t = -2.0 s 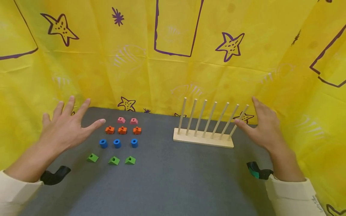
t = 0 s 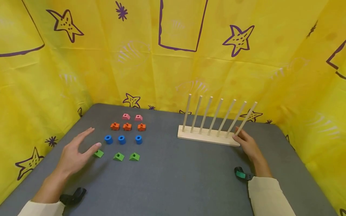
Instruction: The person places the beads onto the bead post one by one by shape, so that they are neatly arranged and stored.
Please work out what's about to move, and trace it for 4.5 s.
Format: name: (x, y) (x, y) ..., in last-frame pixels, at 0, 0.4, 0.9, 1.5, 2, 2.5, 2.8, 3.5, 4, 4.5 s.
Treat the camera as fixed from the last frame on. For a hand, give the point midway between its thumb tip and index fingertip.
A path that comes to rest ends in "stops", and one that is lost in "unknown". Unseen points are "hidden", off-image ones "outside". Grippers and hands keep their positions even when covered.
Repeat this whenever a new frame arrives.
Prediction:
green triangular bead: (99, 154) (99, 154) (99, 154) (100, 153) (101, 144) (118, 132) (130, 126) (175, 118) (207, 111) (236, 104)
left hand: (92, 137) (93, 147) (96, 153) (96, 153) (97, 144) (114, 132) (126, 126) (171, 118) (207, 110) (237, 102)
right hand: (234, 131) (232, 134) (231, 137) stops

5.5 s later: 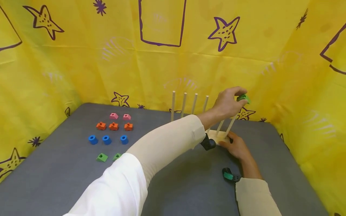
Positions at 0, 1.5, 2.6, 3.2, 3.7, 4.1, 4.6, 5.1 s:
green triangular bead: (244, 98) (237, 108) (231, 121) (229, 128) (228, 132) (227, 138) stops
left hand: (248, 97) (240, 104) (232, 117) (229, 127) (225, 131) stops

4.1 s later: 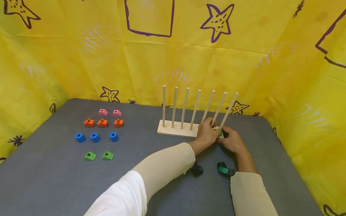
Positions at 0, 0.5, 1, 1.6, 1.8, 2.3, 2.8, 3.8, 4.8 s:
left hand: (216, 129) (214, 128) (216, 128) (200, 123) (186, 121) (156, 124) (122, 128) (79, 142) (89, 154)

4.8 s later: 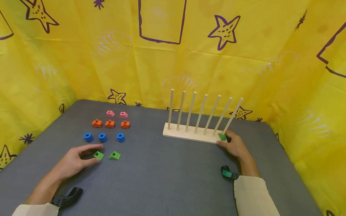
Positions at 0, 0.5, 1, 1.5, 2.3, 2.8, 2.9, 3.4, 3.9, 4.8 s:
green triangular bead: (98, 155) (99, 154) (102, 145) (116, 131) (162, 112) (188, 102) (197, 98) (233, 92) (243, 93) (244, 96)
left hand: (98, 153) (99, 154) (101, 144) (115, 130) (161, 113) (189, 102) (198, 98) (235, 92) (248, 93) (249, 95)

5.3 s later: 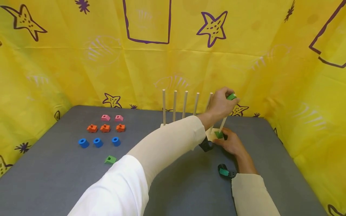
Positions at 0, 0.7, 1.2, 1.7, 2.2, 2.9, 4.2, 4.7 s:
green triangular bead: (231, 97) (227, 106) (224, 114) (221, 123) (220, 127) (220, 130) stops
left hand: (237, 97) (231, 107) (227, 114) (222, 123) (219, 128) (217, 129) (209, 128) (194, 127)

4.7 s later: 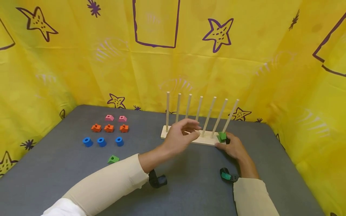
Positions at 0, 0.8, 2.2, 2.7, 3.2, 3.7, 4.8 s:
green triangular bead: (113, 159) (113, 159) (113, 159) (114, 159) (117, 157) (132, 146) (174, 123)
left hand: (198, 129) (146, 132) (112, 149) (111, 158) (113, 157) (129, 148) (173, 122)

